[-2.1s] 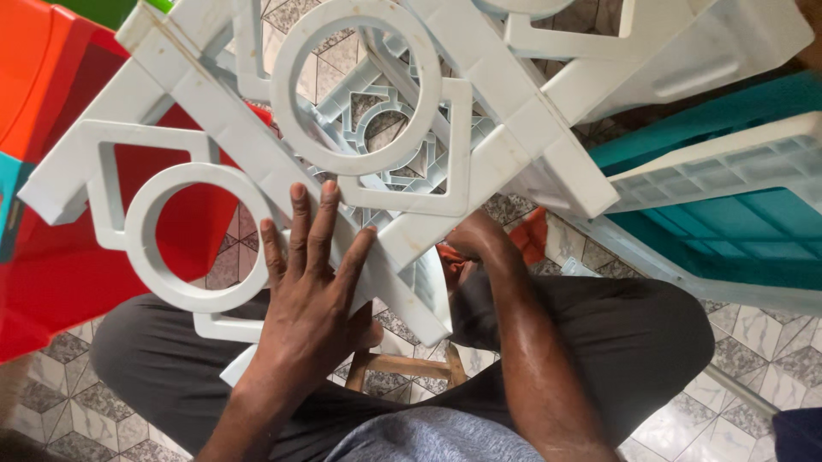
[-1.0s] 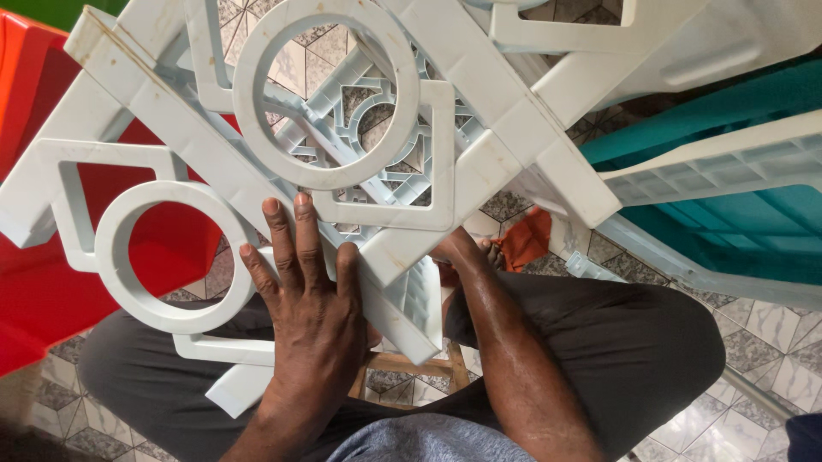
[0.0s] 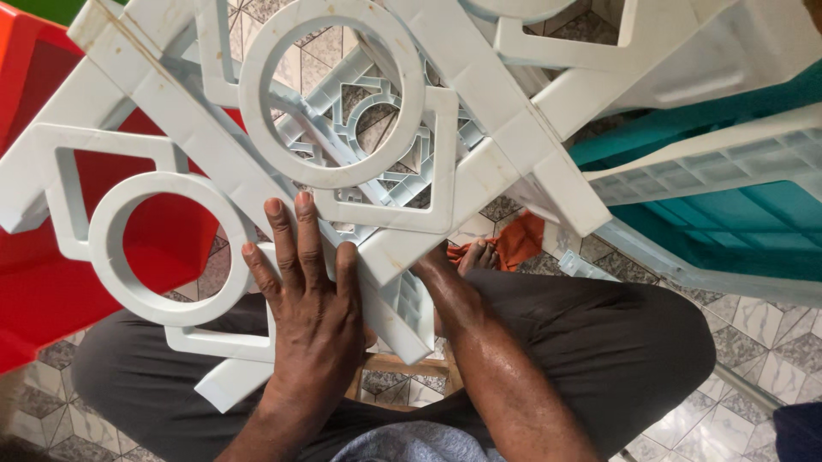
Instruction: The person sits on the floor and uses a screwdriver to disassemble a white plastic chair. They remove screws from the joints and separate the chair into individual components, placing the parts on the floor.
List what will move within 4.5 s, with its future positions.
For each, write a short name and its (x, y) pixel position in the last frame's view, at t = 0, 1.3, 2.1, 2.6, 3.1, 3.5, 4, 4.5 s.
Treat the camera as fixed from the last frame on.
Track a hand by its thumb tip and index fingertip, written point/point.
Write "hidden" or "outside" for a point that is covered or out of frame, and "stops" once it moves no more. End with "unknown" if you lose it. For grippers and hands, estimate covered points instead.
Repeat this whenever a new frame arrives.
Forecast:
red and black handled screwdriver: hidden hidden hidden (372, 166) (348, 149) (344, 147) (352, 151) (360, 155)
white plastic single frame section with ring: (218, 231) (224, 226) (247, 258) (229, 234) (223, 205) (239, 195) (243, 195) (235, 194)
left hand: (342, 296)/(347, 254) (338, 282)/(349, 242) (388, 329)/(373, 246) (276, 208)/(223, 146) (288, 162)/(243, 83) (295, 173)/(249, 88) (295, 180)/(254, 98) (292, 179)/(255, 98)
right hand: (391, 233)/(394, 225) (402, 203)/(402, 198) (398, 194)/(396, 187) (365, 173)/(362, 157) (342, 150)/(342, 140) (338, 148)/(338, 142) (329, 133)/(334, 142) (341, 131)/(342, 140)

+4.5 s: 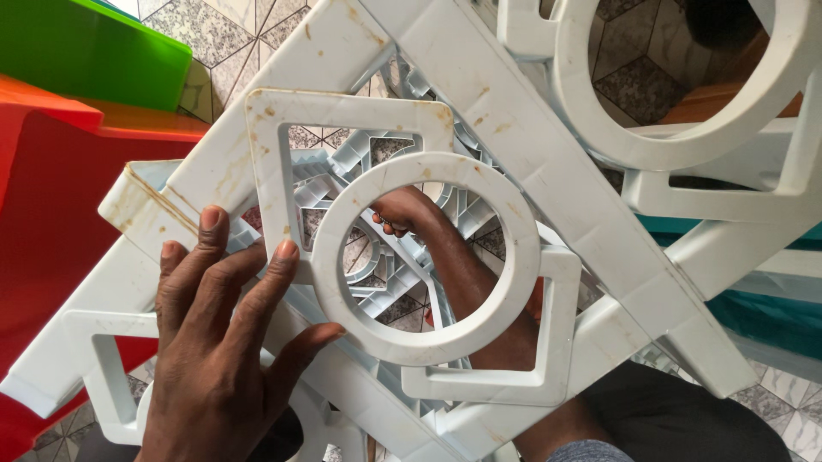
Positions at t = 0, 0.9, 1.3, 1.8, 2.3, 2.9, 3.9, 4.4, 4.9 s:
red and black handled screwdriver: (384, 225) hidden hidden hidden hidden (388, 228) (477, 337) (530, 402) (526, 431)
white plastic single frame section with ring: (270, 379) (272, 379) (276, 377) (275, 377) (280, 376) (296, 389) (309, 458) outside outside
left hand: (333, 337)/(290, 251) (333, 333)/(292, 251) (333, 327)/(293, 245) (331, 326)/(291, 247) (334, 328)/(294, 246) (351, 328)/(316, 251) outside/(320, 460) outside outside
right hand: (365, 199)/(364, 208) (344, 196)/(343, 199) (340, 195)/(343, 197) (335, 205)/(341, 204) (331, 202)/(340, 208) (382, 234)/(382, 216) (493, 336)/(479, 337) (525, 383)/(512, 357) (533, 400)/(508, 380)

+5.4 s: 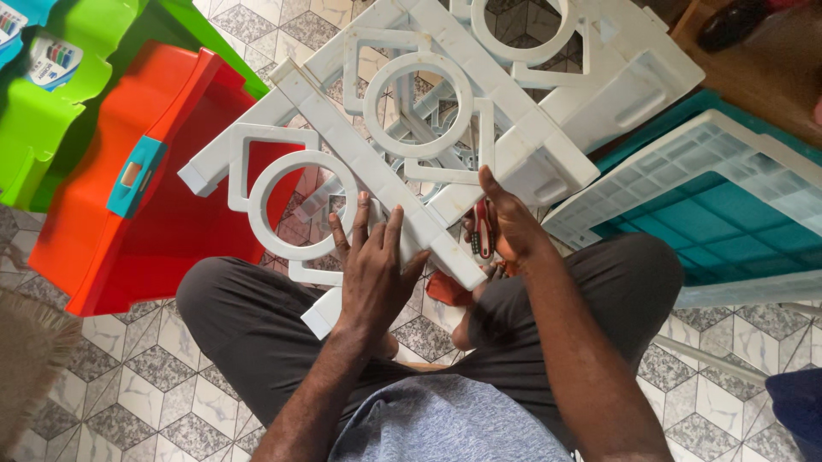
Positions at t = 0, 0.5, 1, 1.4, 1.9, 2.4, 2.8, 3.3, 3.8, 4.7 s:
red and black handled screwdriver: (483, 227) (482, 218) (480, 194) (484, 190) (482, 192) (484, 196) (505, 198) (544, 202) (385, 118) (307, 74)
white plastic multi-section frame with rings: (485, 77) (479, 75) (469, 53) (470, 49) (470, 49) (467, 53) (467, 52) (463, 35) stops
left hand: (430, 255)/(395, 209) (426, 259)/(407, 215) (439, 243)/(414, 196) (438, 238)/(416, 196) (427, 249)/(414, 202) (429, 254)/(411, 207) (436, 251)/(414, 205) (394, 213)/(371, 181) (296, 146)/(265, 100) (273, 143)/(252, 62)
right hand: (489, 172)/(461, 196) (490, 151)/(463, 171) (487, 117)/(463, 143) (487, 113)/(467, 146) (487, 115)/(468, 143) (482, 119)/(462, 150) (500, 124)/(489, 177) (545, 212)/(547, 232) (393, 140)/(420, 149) (313, 130)/(323, 72)

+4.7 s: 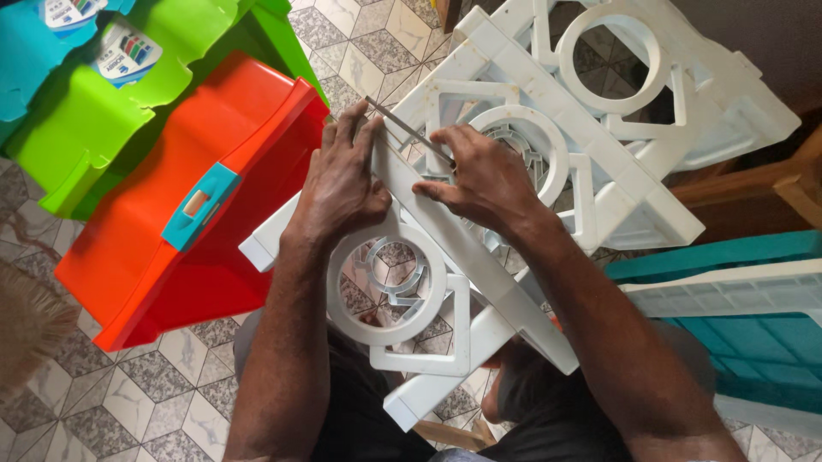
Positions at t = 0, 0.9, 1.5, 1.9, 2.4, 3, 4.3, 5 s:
red and black handled screwdriver: (424, 140) (414, 113) (415, 113) (416, 114) (419, 111) (420, 119) (507, 200) (543, 183)
white plastic single frame section with ring: (411, 263) (416, 272) (416, 271) (414, 272) (411, 267) (412, 277) (433, 275) (427, 260)
left hand: (372, 197)/(374, 118) (378, 204)/(371, 144) (377, 201)/(372, 136) (375, 196)/(372, 124) (370, 198)/(375, 135) (367, 199)/(365, 129) (507, 214)/(520, 227) (521, 228)/(505, 202)
right hand: (415, 193)/(437, 140) (415, 159)/(423, 107) (417, 147)/(429, 103) (419, 147)/(430, 104) (422, 144)/(435, 108) (429, 136)/(432, 113) (512, 200)/(504, 190) (530, 270)/(531, 281)

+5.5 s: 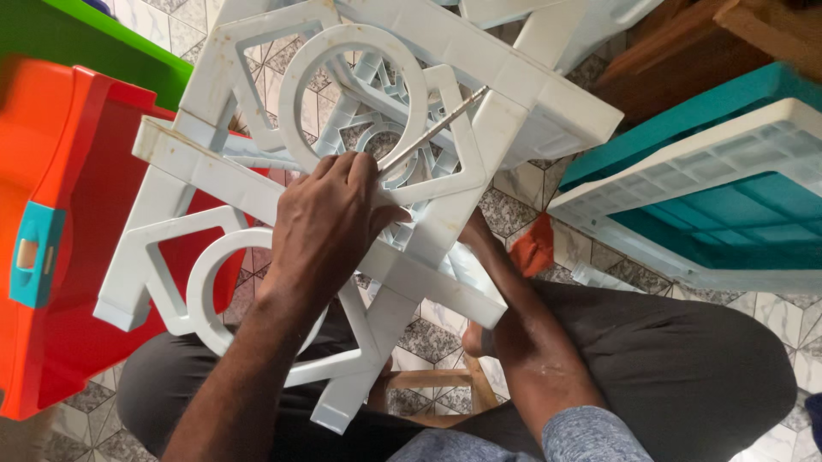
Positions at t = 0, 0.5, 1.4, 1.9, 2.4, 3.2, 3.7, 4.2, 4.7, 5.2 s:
red and black handled screwdriver: (414, 145) (424, 177) (431, 211) (445, 241) (444, 236) (439, 231) (432, 222) (435, 245) (432, 246) (149, 159)
white plastic single frame section with ring: (295, 263) (290, 256) (294, 255) (289, 256) (277, 262) (273, 262) (270, 260) (272, 272) (274, 265) (259, 269)
white plastic multi-section frame with rings: (450, 45) (450, 45) (450, 45) (444, 45) (447, 49) (452, 48) (452, 43) (470, 54) (467, 50) (455, 51)
left hand: (405, 222)/(369, 182) (403, 203)/(369, 183) (410, 232)/(371, 225) (417, 256)/(386, 253) (416, 267)/(387, 249) (425, 262)/(383, 252) (426, 253)/(377, 247) (435, 255)/(385, 248) (420, 262)/(374, 264) (182, 174)/(185, 221)
right hand: (428, 214)/(430, 204) (425, 232)/(421, 221) (428, 208)/(428, 197) (426, 212)/(427, 202) (424, 213)/(426, 205) (424, 212)/(427, 205) (425, 217)/(427, 210) (422, 228)/(424, 221) (419, 219)/(423, 211) (380, 203)/(384, 193)

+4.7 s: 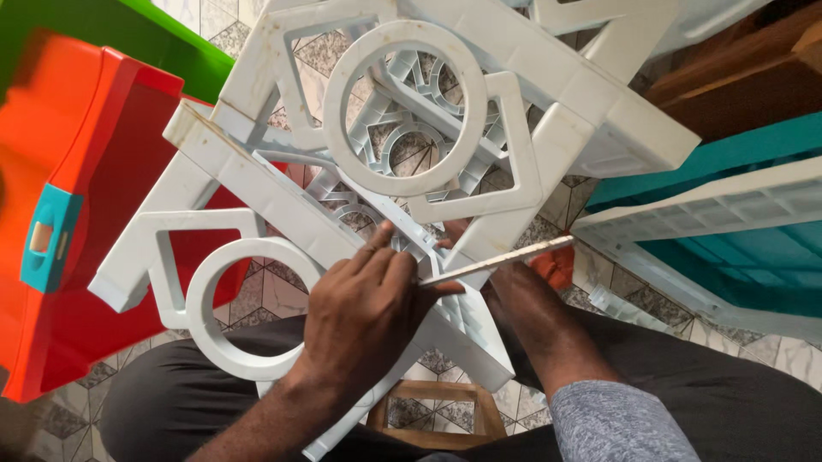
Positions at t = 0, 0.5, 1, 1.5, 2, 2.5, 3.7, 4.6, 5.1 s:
red and black handled screwdriver: (465, 271) (168, 169) (158, 155) (176, 152) (171, 159) (155, 164) (144, 201) (296, 339) (318, 338)
white plastic single frame section with ring: (295, 285) (280, 289) (261, 285) (256, 289) (244, 291) (235, 296) (300, 317) (253, 345) (232, 398)
white plastic multi-section frame with rings: (507, 58) (492, 59) (481, 57) (487, 63) (492, 69) (504, 62) (487, 148) stops
left hand: (451, 287)/(401, 287) (203, 187)/(203, 234) (171, 171)/(150, 140) (199, 187)/(135, 136) (196, 201)/(151, 135) (184, 203)/(134, 138) (174, 226)/(124, 195) (289, 344)/(338, 329) (321, 347)/(360, 322)
right hand: (435, 225)/(439, 217) (396, 208)/(401, 197) (361, 196)/(372, 197) (341, 187)/(357, 180) (336, 187)/(356, 172) (330, 188)/(353, 164) (414, 264)/(407, 255) (414, 367)/(416, 297) (378, 386)/(378, 349)

